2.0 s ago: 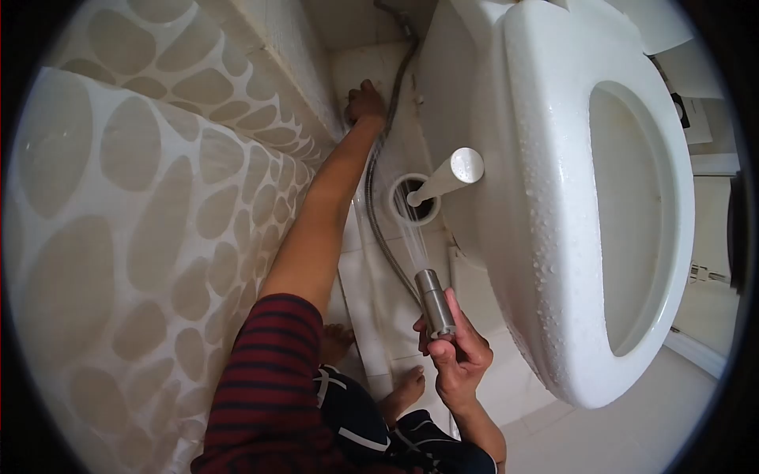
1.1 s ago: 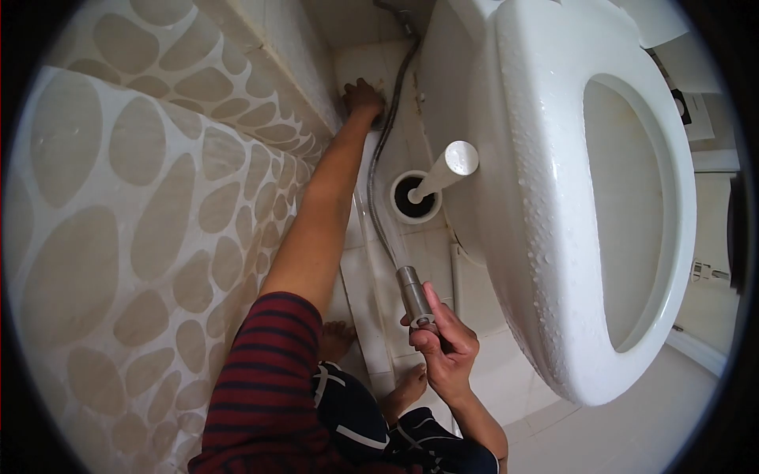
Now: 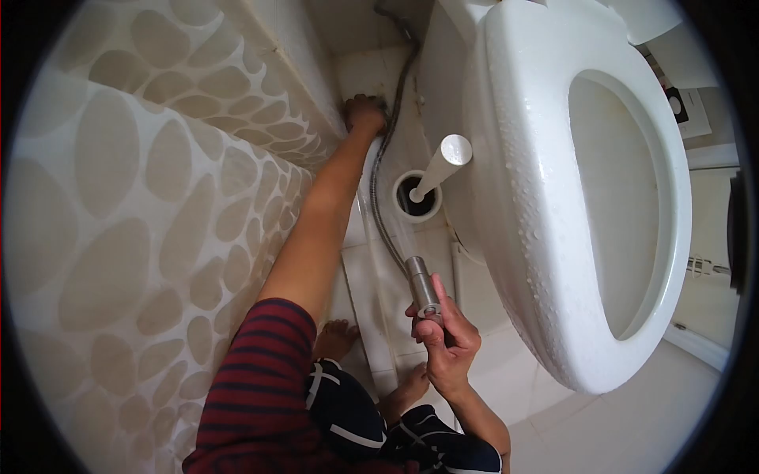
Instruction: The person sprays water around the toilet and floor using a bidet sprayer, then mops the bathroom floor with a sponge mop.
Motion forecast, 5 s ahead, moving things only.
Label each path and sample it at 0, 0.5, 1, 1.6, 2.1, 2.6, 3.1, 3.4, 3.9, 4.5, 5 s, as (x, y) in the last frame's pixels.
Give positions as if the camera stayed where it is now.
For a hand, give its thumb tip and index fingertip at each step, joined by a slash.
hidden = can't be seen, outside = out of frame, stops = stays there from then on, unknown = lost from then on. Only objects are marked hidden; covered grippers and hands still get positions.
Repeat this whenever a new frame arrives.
chrome bidet sprayer with hose: (423, 290) (412, 306) (381, 289) (356, 306) (360, 313) (358, 314) (368, 305) (378, 325) (378, 236) hidden hidden
round metal drain cover: hidden (375, 125) (347, 121) (341, 143) (337, 161) hidden hidden hidden (344, 165) stops
left hand: (378, 118)/(363, 101) (370, 131)/(343, 102) (357, 124)/(357, 121) (355, 123)/(356, 119) (348, 177)/(352, 169) (349, 141)/(352, 136) (347, 157)/(345, 140) (356, 172)/(358, 151) (353, 179)/(351, 150) (366, 177)/(353, 141) (369, 172)/(351, 135)
right hand: (414, 324)/(433, 281) (403, 344)/(423, 298) (368, 327)/(394, 284) (347, 344)/(369, 298) (350, 349)/(372, 303) (353, 346)/(369, 305) (361, 338)/(381, 299) (371, 364)/(397, 313) (382, 394)/(379, 230) unknown

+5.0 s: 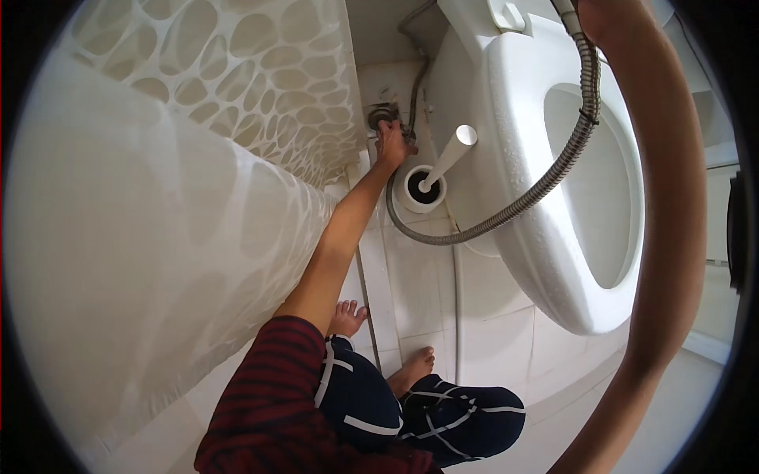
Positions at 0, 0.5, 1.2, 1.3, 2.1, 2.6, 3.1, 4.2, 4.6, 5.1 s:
chrome bidet sprayer with hose: (567, 12) (562, 5) (561, 63) (557, 67) (478, 45) (493, 68) (516, 102) (459, 263) (471, 247) (454, 254)
white toilet brush in holder: (425, 187) (425, 187) (425, 187) (425, 187) (425, 187) (425, 187) (425, 187) (399, 56) (402, 69) (390, 64)
round metal drain cover: (410, 141) (415, 134) (391, 95) (394, 100) (388, 108) stops
left hand: (414, 154)/(399, 122) (421, 147)/(407, 116) (407, 100)/(376, 90) (407, 111)/(379, 88) (397, 142)/(380, 124) (398, 136)/(390, 121) (422, 132)/(421, 127) (386, 17)/(382, 9) (406, 31)/(400, 27) (383, 36)/(377, 33)

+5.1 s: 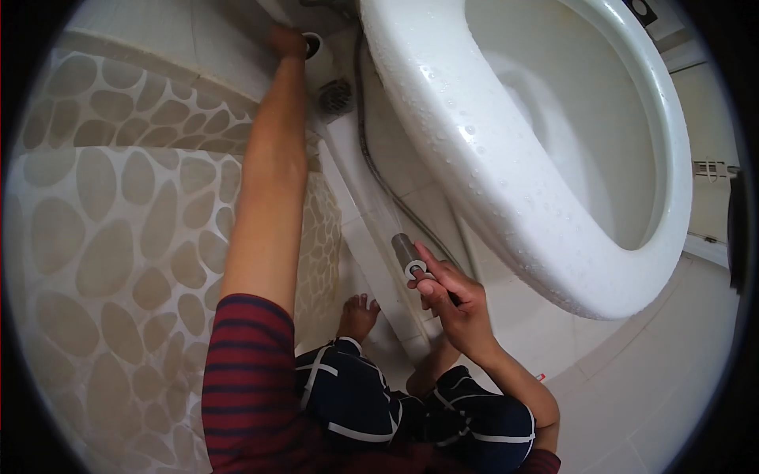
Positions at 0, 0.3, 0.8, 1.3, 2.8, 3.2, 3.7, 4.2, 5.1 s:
chrome bidet sprayer with hose: (410, 260) (448, 274) (434, 278) outside outside outside outside hidden hidden
white squeegee with red blade: (466, 249) (466, 249) (466, 249) (466, 249) (462, 354) (523, 383) (487, 398) (618, 374) (600, 41)
left hand: (297, 28)/(289, 27) (298, 38)/(292, 43) (374, 156)/(382, 153) (447, 420)/(414, 399) (383, 421)/(413, 394) (510, 458)/(522, 432) outside unknown
right hand: (422, 286)/(421, 246) (448, 310)/(457, 263) (449, 311)/(429, 289) outside outside outside outside unknown

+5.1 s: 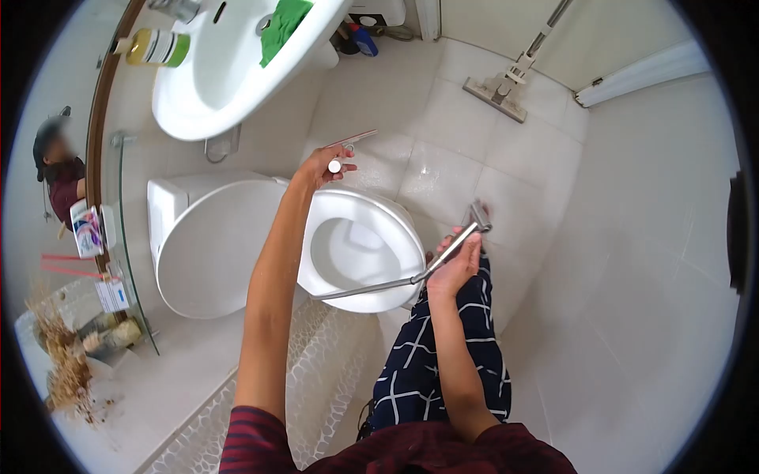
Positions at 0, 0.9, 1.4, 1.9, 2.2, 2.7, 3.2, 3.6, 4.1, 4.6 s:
chrome bidet sprayer with hose: (477, 219) (415, 171) (413, 177) (401, 131) (351, 132) (329, 184) (271, 365) (393, 386) (443, 413) (463, 407)
white squeegee with red blade: (344, 152) (331, 38) (335, 35) (353, 56) stops
left hand: (343, 153)/(349, 153) outside outside (367, 195)/(376, 214) (317, 277)/(312, 276) (348, 294)/(343, 286) (239, 318)/(240, 304) (399, 369)/(395, 363) (485, 399)/(484, 396) (518, 357)/(518, 356)
right hand: (478, 236)/(462, 232) (420, 173)/(414, 177) (418, 180)/(411, 185) (407, 134)/(399, 139) (355, 138)/(349, 139) (341, 188)/(336, 195) (282, 376)/(271, 359) (392, 384)/(387, 381) (437, 410)/(435, 410) (454, 404)/(456, 409)

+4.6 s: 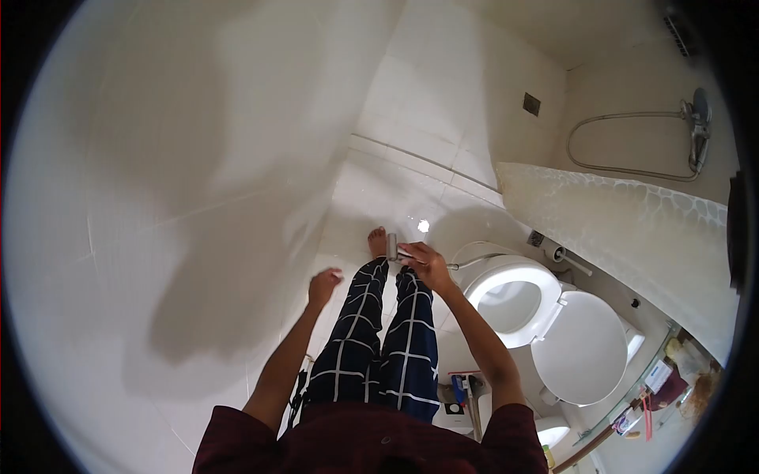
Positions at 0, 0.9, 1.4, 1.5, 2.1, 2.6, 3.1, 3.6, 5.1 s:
chrome bidet sprayer with hose: (394, 249) (466, 226) (541, 232) (566, 226) (622, 202) (636, 241) (551, 199) (438, 202) (456, 186)
left hand: (343, 279)/(340, 272) (409, 340)/(404, 334) (437, 325)/(429, 316) (433, 323)/(427, 313) (419, 302)/(413, 293) (423, 300)/(416, 291) (426, 297)/(419, 288) (421, 294)/(414, 284) (416, 294)/(407, 285)
right hand: (408, 262)/(403, 246) (483, 243)/(488, 222) (544, 255)/(556, 237) (561, 252)/(574, 233) (618, 224)/(602, 205) (633, 258)/(626, 239) (558, 218)/(553, 198) (445, 217)/(445, 197) (461, 205)/(464, 184)

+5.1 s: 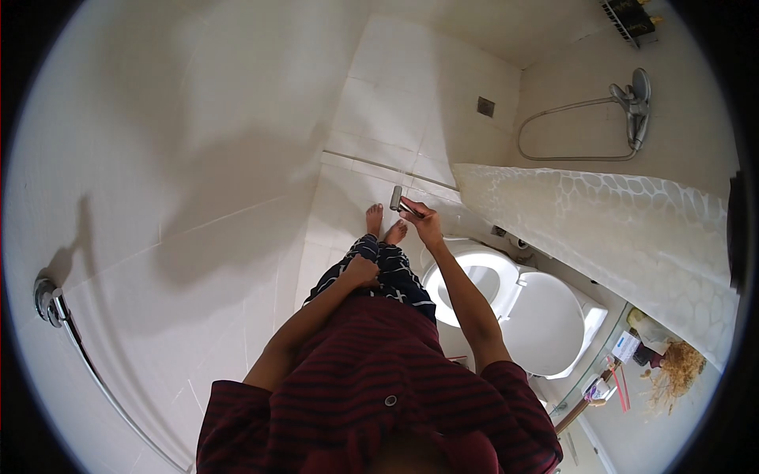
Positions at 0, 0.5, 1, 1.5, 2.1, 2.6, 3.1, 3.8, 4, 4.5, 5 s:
chrome bidet sprayer with hose: (397, 200) (386, 218) (399, 202) (429, 196) (394, 202) (410, 192) (450, 120) (527, 85) (521, 88) (519, 81) (517, 80)
left hand: (378, 285)/(370, 278) (379, 285)/(372, 278) (379, 283)/(372, 276) (379, 285)/(373, 278) (378, 283)/(371, 276) (378, 271)/(370, 264) (399, 190)/(391, 191) (387, 65)/(382, 66) (386, 54)/(380, 57) (408, 43)/(400, 49) (453, 76)/(446, 75)
right hand: (402, 214)/(404, 199) (398, 224)/(395, 209) (404, 214)/(407, 201) (428, 205)/(434, 196) (406, 213)/(403, 199) (423, 204)/(418, 192) (462, 131)/(457, 121) (533, 87)/(527, 88) (526, 92)/(520, 93) (526, 84)/(520, 87) (525, 82)/(519, 85)

